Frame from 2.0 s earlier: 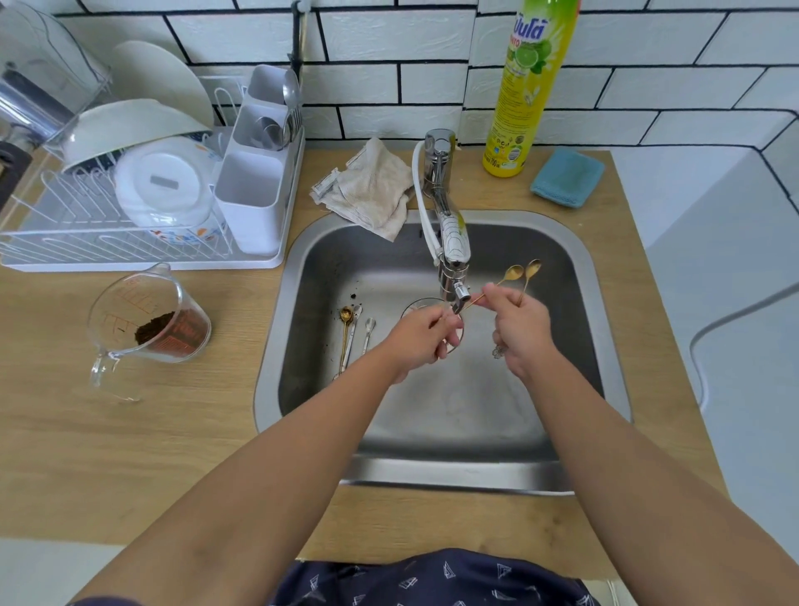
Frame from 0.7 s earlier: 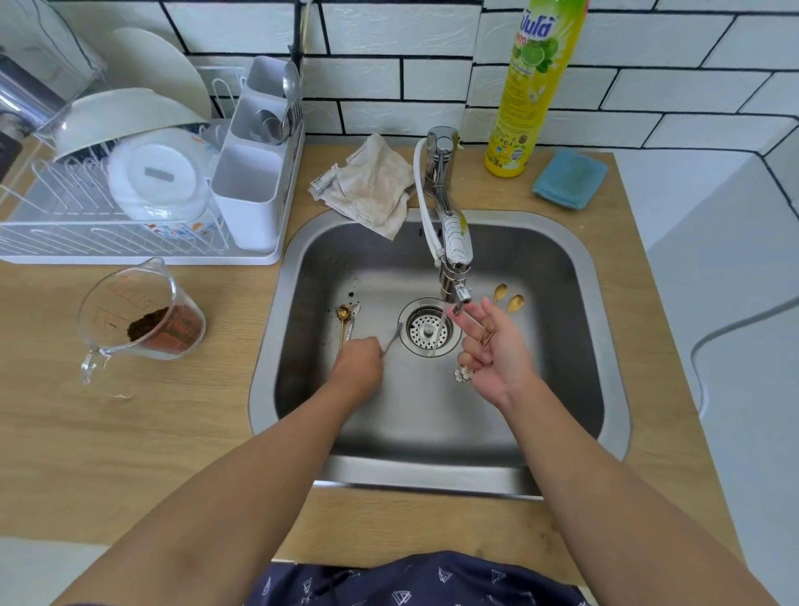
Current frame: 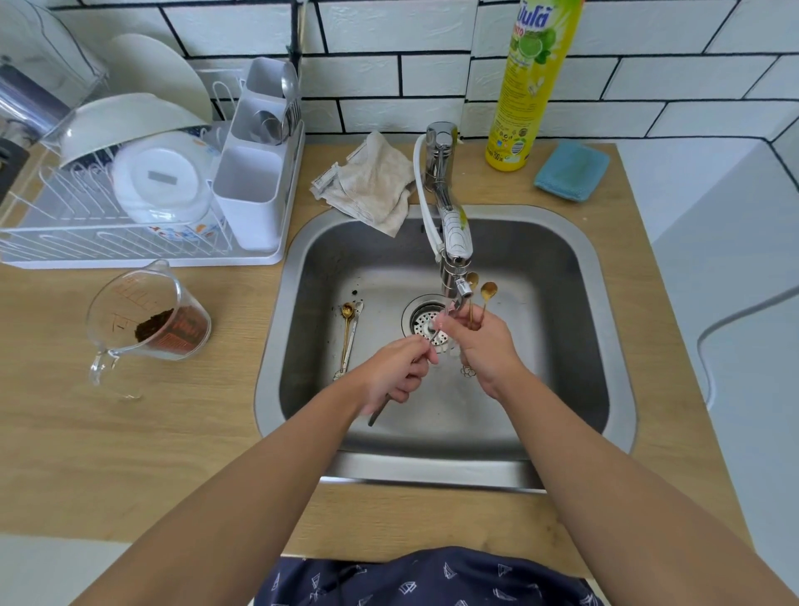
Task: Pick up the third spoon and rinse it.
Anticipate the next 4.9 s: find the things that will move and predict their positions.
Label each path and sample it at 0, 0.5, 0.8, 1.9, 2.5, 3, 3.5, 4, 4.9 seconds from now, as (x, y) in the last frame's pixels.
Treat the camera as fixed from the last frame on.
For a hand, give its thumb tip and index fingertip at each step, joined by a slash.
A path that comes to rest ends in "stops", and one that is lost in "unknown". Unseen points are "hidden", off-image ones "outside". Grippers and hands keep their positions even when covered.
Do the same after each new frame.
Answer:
bunch of small gold spoons: (477, 317) (467, 322) (471, 322) (476, 316) (477, 321) (522, 302) (510, 305) (505, 302) (493, 313)
long silver spoon: (407, 372) (396, 373) (393, 375) (404, 378) (407, 367) (442, 346) (434, 336) (435, 334) (421, 345)
left hand: (426, 349)/(433, 360) (417, 359)/(417, 369) (419, 356)/(416, 368) (433, 338)/(416, 367) (422, 347)/(412, 373) (468, 314)/(468, 340) (456, 318)/(453, 343) (461, 308)/(455, 337) (438, 327)/(429, 360)
right hand: (438, 318)/(442, 316) (437, 318)/(429, 325) (440, 319)/(431, 323) (439, 313)/(437, 324) (439, 323)/(433, 323) (483, 300)/(478, 303) (472, 300)/(470, 304) (469, 298)/(468, 304) (459, 308)/(464, 316)

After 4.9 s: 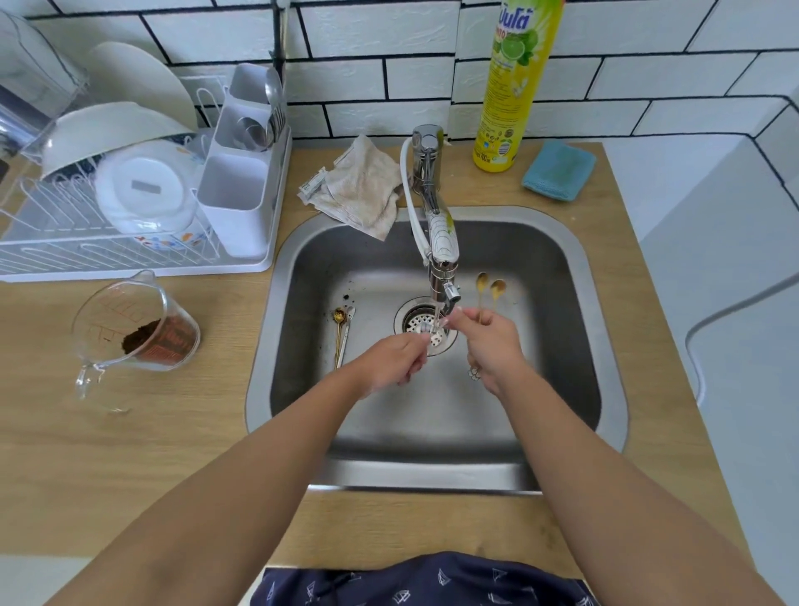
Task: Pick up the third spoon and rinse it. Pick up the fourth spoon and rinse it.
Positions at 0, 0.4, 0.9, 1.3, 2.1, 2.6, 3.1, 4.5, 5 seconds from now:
bunch of small gold spoons: (484, 315) (522, 296) (473, 316) (484, 316) (498, 322) (486, 327) (467, 320) (459, 325) (462, 326)
long silver spoon: (412, 350) (410, 360) (457, 331) (471, 311) (489, 324) (476, 329) (459, 328) (454, 339) (456, 336)
gold spoon with flower handle: (337, 346) (337, 346) (337, 346) (337, 346) (344, 349) (417, 364) (424, 372) (406, 366) (411, 371)
left hand: (429, 330)/(422, 363) (412, 357)/(424, 368) (454, 373)/(453, 369) (459, 364)/(430, 360) (331, 361)/(330, 353) (422, 370)/(416, 366) (433, 375)/(427, 372) (415, 343)/(419, 358) (424, 347)/(432, 360)
right hand: (450, 311)/(455, 318) (486, 283)/(492, 294) (460, 307)/(438, 322) (467, 304)/(457, 316) (480, 302)/(473, 315) (450, 315)/(454, 319) (441, 316)/(434, 328) (425, 328)/(420, 325) (435, 318)/(427, 328)

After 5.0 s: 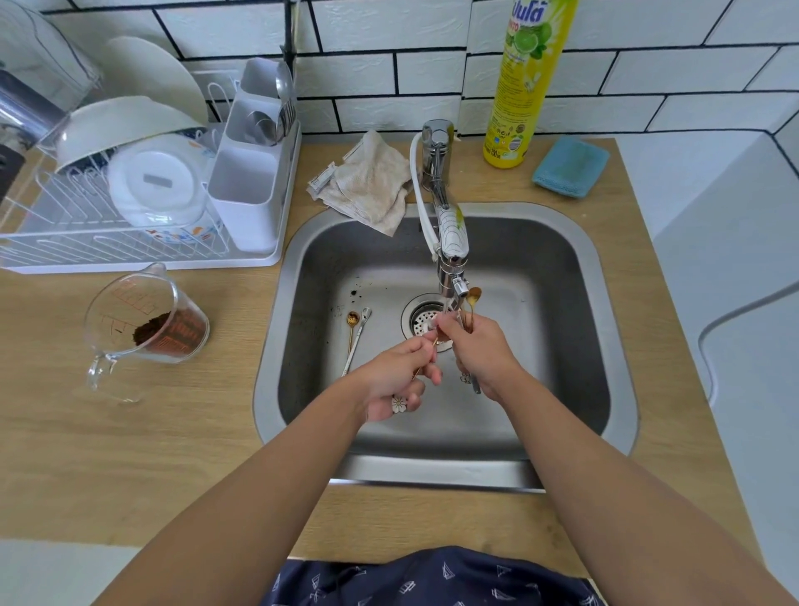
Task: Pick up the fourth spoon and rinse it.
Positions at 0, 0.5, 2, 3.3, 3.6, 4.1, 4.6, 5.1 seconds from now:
bunch of small gold spoons: (469, 322) (469, 325) (522, 292) (544, 315) (538, 316) (536, 310) (490, 316) (490, 320)
long silver spoon: (463, 332) (464, 335) (514, 287) (537, 312) (528, 318) (526, 313) (483, 324) (484, 327)
gold spoon with flower handle: (418, 366) (416, 362) (455, 318) (478, 323) (475, 323) (474, 327) (443, 345) (425, 356)
left hand: (431, 343)/(439, 357) (435, 344)/(436, 346) (440, 332)/(441, 353) (440, 325)/(457, 331) (447, 328)/(460, 327) (447, 325)/(456, 339) (459, 322)/(468, 342) (442, 336)/(447, 355)
right hand: (443, 314)/(434, 324) (435, 317)/(431, 322) (490, 284)/(479, 292) (511, 291)/(515, 314) (508, 295)/(504, 312) (514, 302)/(504, 302) (466, 312)/(456, 315) (453, 321)/(458, 318)

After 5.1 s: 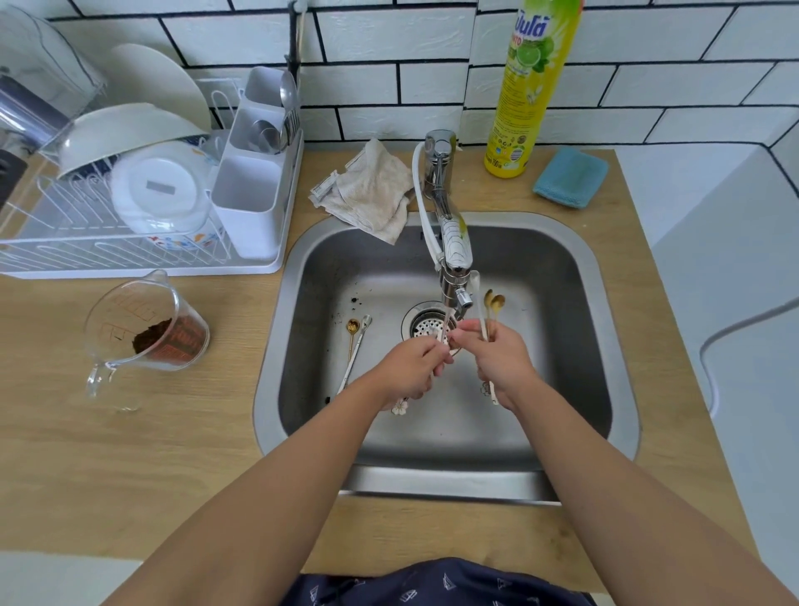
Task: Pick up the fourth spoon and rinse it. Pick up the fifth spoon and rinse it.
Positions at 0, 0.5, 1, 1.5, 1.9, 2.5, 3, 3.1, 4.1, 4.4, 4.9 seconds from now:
bunch of small gold spoons: (491, 329) (466, 332) (477, 335) (507, 329) (504, 331) (508, 337) (505, 337) (496, 339) (469, 343) (477, 337) (475, 337)
long silver spoon: (484, 336) (462, 343) (471, 344) (499, 329) (498, 329) (497, 334) (493, 331) (483, 339) (461, 345) stops
gold spoon with flower handle: (427, 366) (410, 375) (408, 376) (476, 350) (489, 342) hidden hidden hidden hidden hidden hidden
long silver spoon: (350, 365) (350, 365) (350, 365) (350, 365) (350, 365) (351, 360) (401, 368) (415, 371) (410, 377) (407, 389) (406, 389)
left hand: (443, 345)/(448, 364) (422, 359)/(423, 371) (429, 359)/(432, 361) (461, 378)/(456, 373) (490, 371)/(460, 365) (344, 363)/(346, 351) (408, 363)/(410, 373) (419, 372)/(421, 381) (420, 369)/(419, 383) (424, 369)/(415, 387) (428, 355)/(413, 380)
right hand: (453, 330)/(459, 326) (442, 331)/(430, 333) (442, 326)/(438, 336) (482, 304)/(476, 315) (491, 309)/(476, 323) (474, 322)/(477, 328) (474, 315)/(471, 324) (470, 318)/(462, 329) (439, 329)/(432, 336) (435, 332)/(431, 333) (433, 329)/(436, 343)

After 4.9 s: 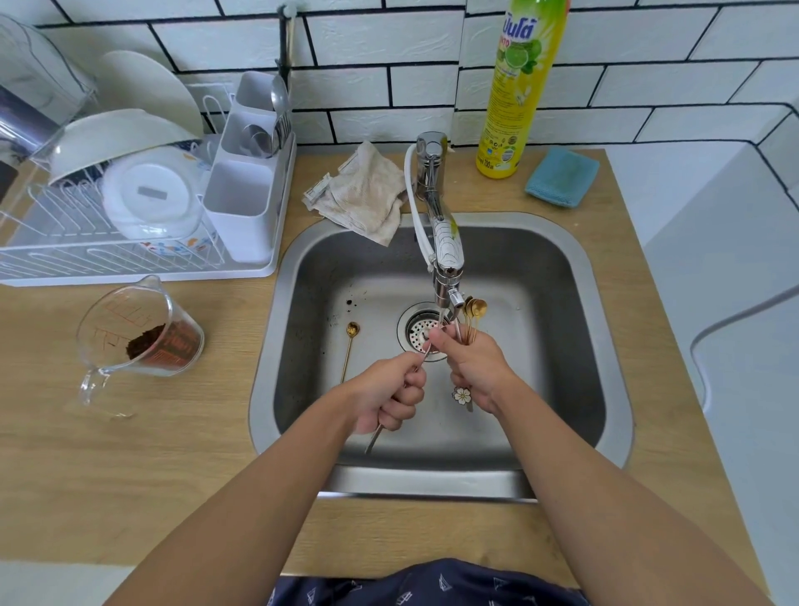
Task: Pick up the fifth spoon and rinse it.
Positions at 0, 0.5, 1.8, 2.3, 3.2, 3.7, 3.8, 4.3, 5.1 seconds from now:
bunch of small gold spoons: (469, 337) (468, 347) (497, 334) (496, 319) (533, 311) (524, 311) (493, 328) (471, 337) (525, 317)
long silver spoon: (459, 344) (458, 344) (488, 324) (487, 312) (526, 305) (516, 304) (483, 326) (460, 338) (516, 311)
long silver spoon: (401, 390) (406, 391) (428, 351) (430, 344) (444, 337) (449, 327) (424, 349) (403, 384) (440, 342)
left hand: (423, 356)/(409, 381) (424, 356)/(434, 371) (454, 326)/(454, 346) (455, 320)/(451, 345) (416, 348)/(428, 360) (450, 327)/(440, 349) (437, 331)/(431, 346) (425, 344)/(416, 374) (414, 358)/(426, 367)
right hand: (428, 330)/(431, 344) (434, 335)/(426, 341) (463, 318)/(463, 325) (460, 309)/(462, 318) (496, 292)/(498, 308) (485, 290)/(485, 308) (460, 307)/(462, 325) (439, 328)/(430, 338) (488, 293)/(488, 310)

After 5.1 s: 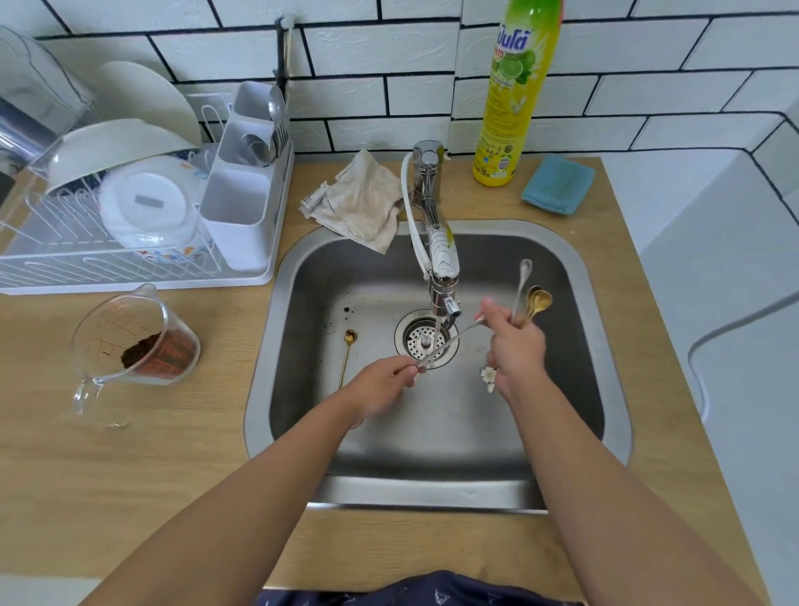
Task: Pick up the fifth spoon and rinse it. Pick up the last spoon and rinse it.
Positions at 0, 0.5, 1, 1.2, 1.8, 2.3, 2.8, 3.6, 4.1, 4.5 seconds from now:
bunch of small gold spoons: (522, 325) (516, 316) (468, 343) (486, 334) (488, 336) (497, 340) (498, 343) (464, 352) stops
long silver spoon: (513, 319) (503, 315) (462, 338) (483, 329) (482, 328) hidden hidden hidden hidden hidden
long silver spoon: (437, 350) (446, 342) (435, 394) (445, 385) (455, 351) (492, 335) (493, 340) hidden hidden hidden
gold spoon with flower handle: (343, 371) (343, 371) (343, 371) (343, 371) (343, 371) (343, 371) (374, 380) (413, 389) stops
left hand: (412, 366)/(423, 375) (424, 344)/(423, 368) (362, 423)/(373, 428) (399, 389)/(409, 405) (418, 385)/(426, 384) (403, 351)/(394, 351) (374, 375)/(377, 376) (417, 390)/(417, 389) (415, 389)/(415, 391) (417, 382)/(419, 387)
right hand: (485, 301)/(486, 318) (485, 303)/(472, 300) (447, 320)/(429, 338) (467, 310)/(450, 327) (462, 311)/(445, 323) (486, 314)/(466, 330) (475, 319)/(468, 326) (428, 347)/(432, 344) (434, 347)/(428, 343) (433, 342)/(426, 338)

